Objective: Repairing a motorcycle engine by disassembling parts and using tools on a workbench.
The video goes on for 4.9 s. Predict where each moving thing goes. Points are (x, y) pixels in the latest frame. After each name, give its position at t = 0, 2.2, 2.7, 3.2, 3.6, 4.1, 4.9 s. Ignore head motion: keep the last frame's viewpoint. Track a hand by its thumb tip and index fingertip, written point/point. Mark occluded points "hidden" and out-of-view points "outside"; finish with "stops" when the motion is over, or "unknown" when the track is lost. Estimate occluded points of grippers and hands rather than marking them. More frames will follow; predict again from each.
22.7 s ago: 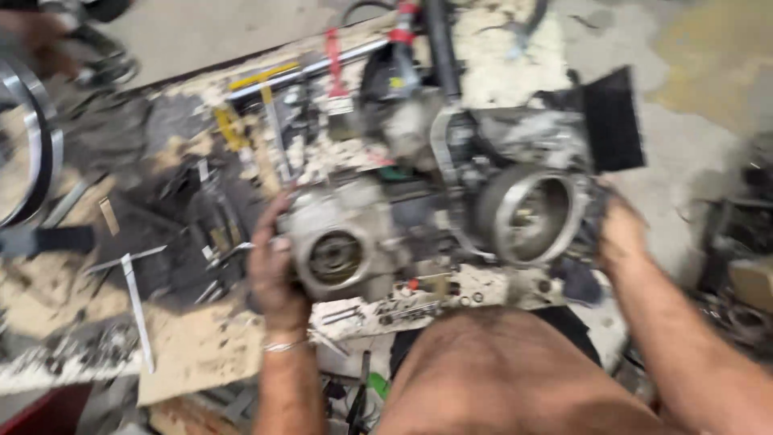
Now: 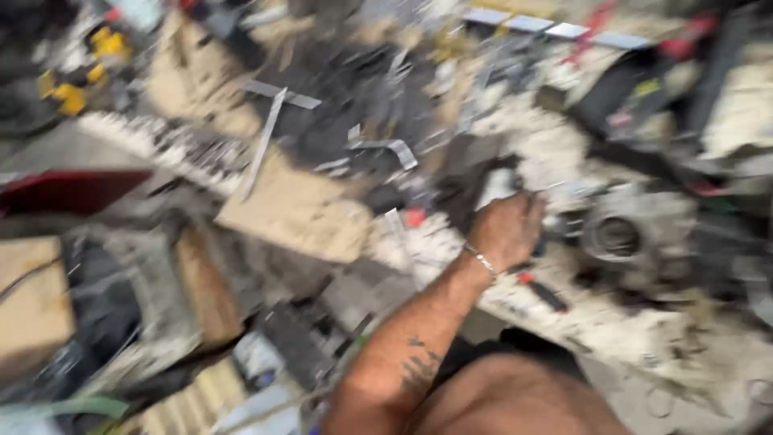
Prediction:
blue-handled screwdriver: hidden hidden (373, 278) (386, 281) (458, 357) (564, 378) (618, 335)
small round metal sprocket: hidden (172, 143) (233, 177) (323, 227) (430, 351) (515, 256) (578, 238)
left hand: (538, 207)/(534, 224) (184, 150)/(181, 144) (283, 148)/(287, 143) (322, 227)/(330, 226) (421, 350)/(436, 334) (501, 261)/(503, 249) (558, 231)/(561, 219)

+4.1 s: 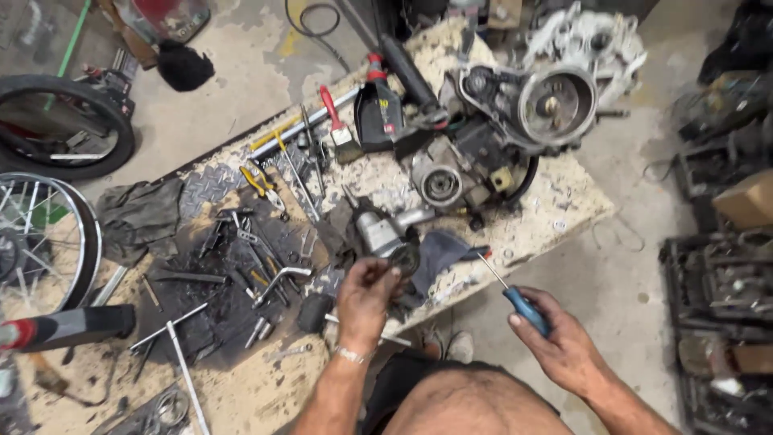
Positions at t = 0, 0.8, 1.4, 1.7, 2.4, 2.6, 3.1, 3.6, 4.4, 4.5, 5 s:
blue-handled screwdriver: (512, 296) (497, 239) (485, 208) (502, 208) (503, 228) (488, 237) (534, 189) (505, 198) (479, 204) (466, 211) (468, 217)
small round metal sprocket: (401, 261) (420, 214) (458, 222) (476, 226) (481, 250) (483, 242) (489, 217) (466, 231) (446, 208) hidden hidden
blue-grey rag: (437, 256) (437, 256) (441, 253) (442, 251) (445, 248) (467, 237) (393, 245) (395, 231) (417, 213) (442, 204) (435, 214)
left hand: (396, 273)/(391, 265) (407, 222)/(403, 214) (444, 233)/(442, 226) (425, 275)/(426, 249) (417, 245)/(416, 237) (452, 239)/(450, 227) (383, 222)/(385, 224) (391, 200)/(392, 200) (420, 223)/(416, 205) (422, 228)/(423, 196) (396, 206)/(407, 195)
right hand: (513, 317)/(514, 291) (486, 262)/(494, 247) (471, 223)/(478, 222) (489, 224)/(497, 224) (494, 247)/(494, 243) (458, 250)/(457, 239) (506, 208)/(516, 203) (476, 212)/(482, 210) (456, 216)/(462, 207) (452, 229)/(461, 224) (448, 241)/(458, 242)

